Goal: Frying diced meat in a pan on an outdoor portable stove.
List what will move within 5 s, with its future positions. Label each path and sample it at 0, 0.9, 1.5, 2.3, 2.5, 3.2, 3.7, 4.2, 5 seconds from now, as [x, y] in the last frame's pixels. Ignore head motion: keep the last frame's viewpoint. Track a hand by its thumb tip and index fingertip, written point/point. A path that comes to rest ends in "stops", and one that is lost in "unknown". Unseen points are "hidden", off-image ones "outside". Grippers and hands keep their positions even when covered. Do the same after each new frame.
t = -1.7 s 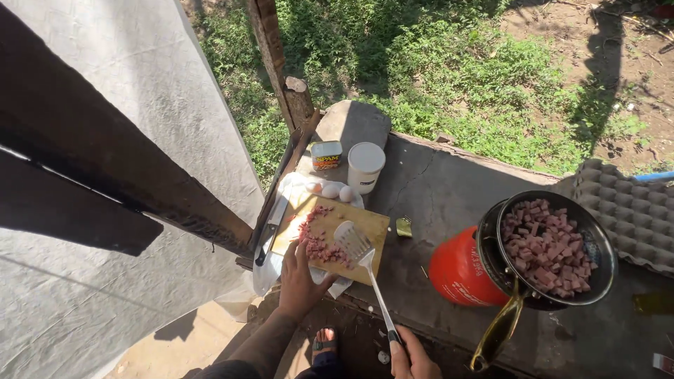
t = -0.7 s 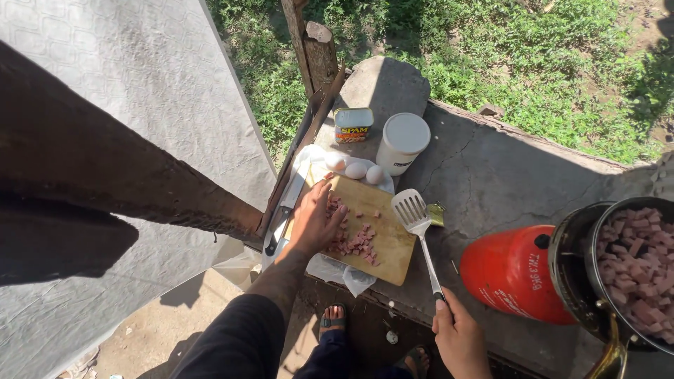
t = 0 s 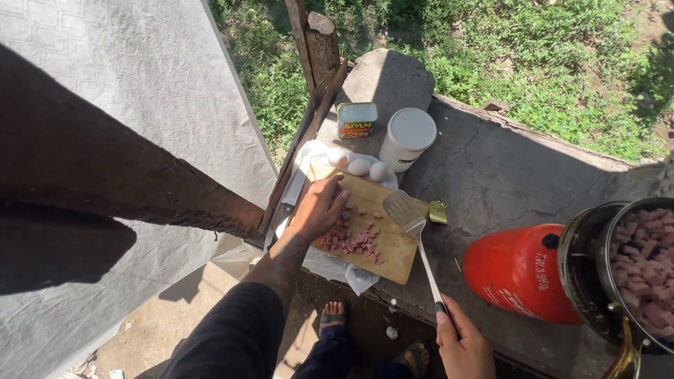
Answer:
metal slotted spatula with black handle: [423, 256] [412, 267] [388, 258] [358, 259] [364, 263] outside outside outside outside
small batch of diced pink meat: [353, 237] [360, 231] [366, 230] [367, 262] stops
left hand: [346, 195]/[342, 177] [341, 204]/[340, 189] [348, 208]/[344, 197] [347, 204]/[345, 192] [352, 201]/[350, 188] outside outside outside outside
right hand: [437, 315]/[440, 299] [438, 331]/[437, 310] [397, 303]/[396, 289] [370, 299]/[367, 279] [374, 306]/[373, 287] outside outside outside outside

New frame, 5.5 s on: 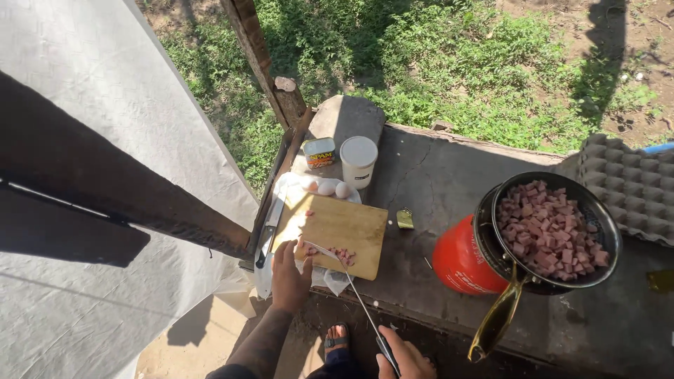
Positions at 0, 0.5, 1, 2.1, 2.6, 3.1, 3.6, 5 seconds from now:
metal slotted spatula with black handle: [356, 293] [320, 233] [393, 297] [388, 266] [357, 267] [342, 274] [342, 259] outside
small batch of diced pink meat: [335, 254] [317, 245] [327, 246] [330, 240] [334, 236] hidden hidden hidden
large heap of diced pink meat: [549, 231] [549, 231] [549, 231] [549, 231] [549, 231] [549, 231] [549, 231] [521, 231]
left hand: [307, 254]/[295, 239] [308, 251]/[300, 231] [306, 255]/[301, 231] [314, 230]/[307, 215] [343, 248]/[332, 221] [338, 237]/[332, 219] [333, 224]/[336, 205] [550, 292]/[529, 287]
right hand: [383, 359]/[386, 328] [344, 274]/[339, 250] [426, 357]/[419, 326] [397, 318]/[404, 306] [363, 305]/[368, 294] [346, 309]/[352, 295] [352, 303]/[354, 284] outside

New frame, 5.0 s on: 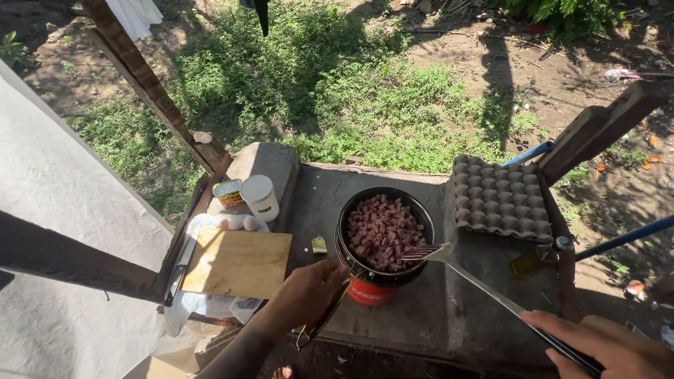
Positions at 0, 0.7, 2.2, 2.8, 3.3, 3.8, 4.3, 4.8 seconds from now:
metal slotted spatula with black handle: [479, 283] [452, 262] [440, 237] [440, 236] [446, 240] [451, 241] [476, 270] [469, 269]
left hand: [345, 270]/[342, 271] [344, 289]/[332, 287] [333, 284]/[324, 279] stops
right hand: [555, 358]/[533, 320] [499, 313]/[483, 279] [474, 273]/[464, 246] [482, 269]/[467, 249] [495, 280]/[476, 255] [496, 282]/[483, 254] [540, 318]/[518, 289] [527, 316]/[508, 288]

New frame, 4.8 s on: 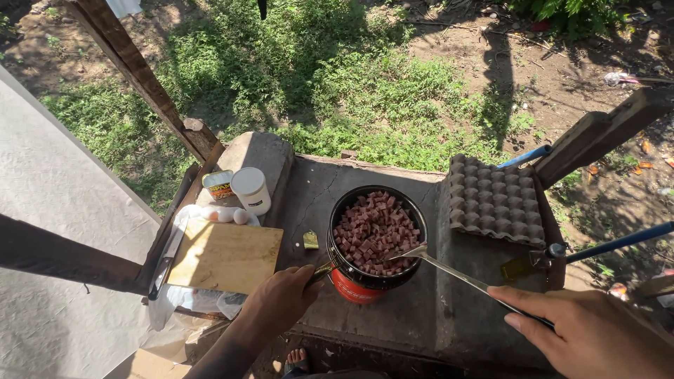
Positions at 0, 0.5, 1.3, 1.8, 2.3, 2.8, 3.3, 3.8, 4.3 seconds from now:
metal slotted spatula with black handle: [459, 276] [460, 252] [479, 280] [450, 247] [453, 259] [441, 270] [453, 284] [433, 241] [431, 248]
left hand: [321, 285]/[309, 282] [313, 276]/[303, 274] [313, 274]/[305, 271] [309, 275]/[298, 272] stops
right hand: [516, 326]/[498, 296] [522, 297]/[526, 292] [551, 319]/[542, 301] [493, 287]/[490, 260] [497, 299]/[491, 270] [489, 311]/[486, 290] [511, 333]/[507, 312] [465, 282]/[470, 261] [469, 276]/[469, 257]

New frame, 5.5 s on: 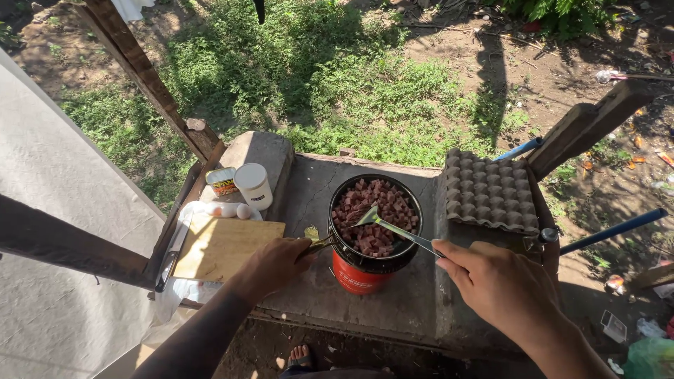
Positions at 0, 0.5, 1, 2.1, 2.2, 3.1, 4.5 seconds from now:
metal slotted spatula with black handle: [402, 233] [427, 226] [423, 205] [432, 223] [441, 210] [444, 233] [440, 229]
right hand: [442, 265]/[439, 241] [459, 250]/[462, 233] [456, 235]/[459, 222] [470, 257]/[474, 239] [501, 264]/[505, 254] [499, 277]/[492, 296] [487, 265]/[495, 253]

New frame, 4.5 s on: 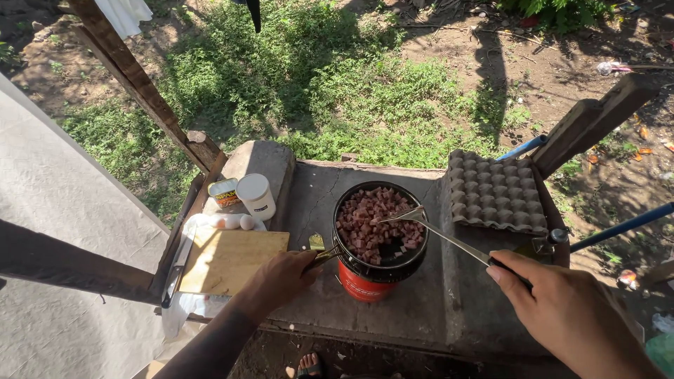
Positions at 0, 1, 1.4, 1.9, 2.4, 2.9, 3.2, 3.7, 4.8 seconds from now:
metal slotted spatula with black handle: [448, 240] [452, 240] [441, 230] [403, 233] [473, 268] [461, 282] [443, 247] [433, 224] [428, 233]
right hand: [497, 277]/[505, 264] [489, 281]/[491, 258] [482, 266]/[487, 254] [440, 266]/[441, 238] [539, 310]/[535, 289] [511, 323]/[512, 302] [488, 291]/[493, 276] [467, 254]/[477, 244] [462, 263]/[468, 242]

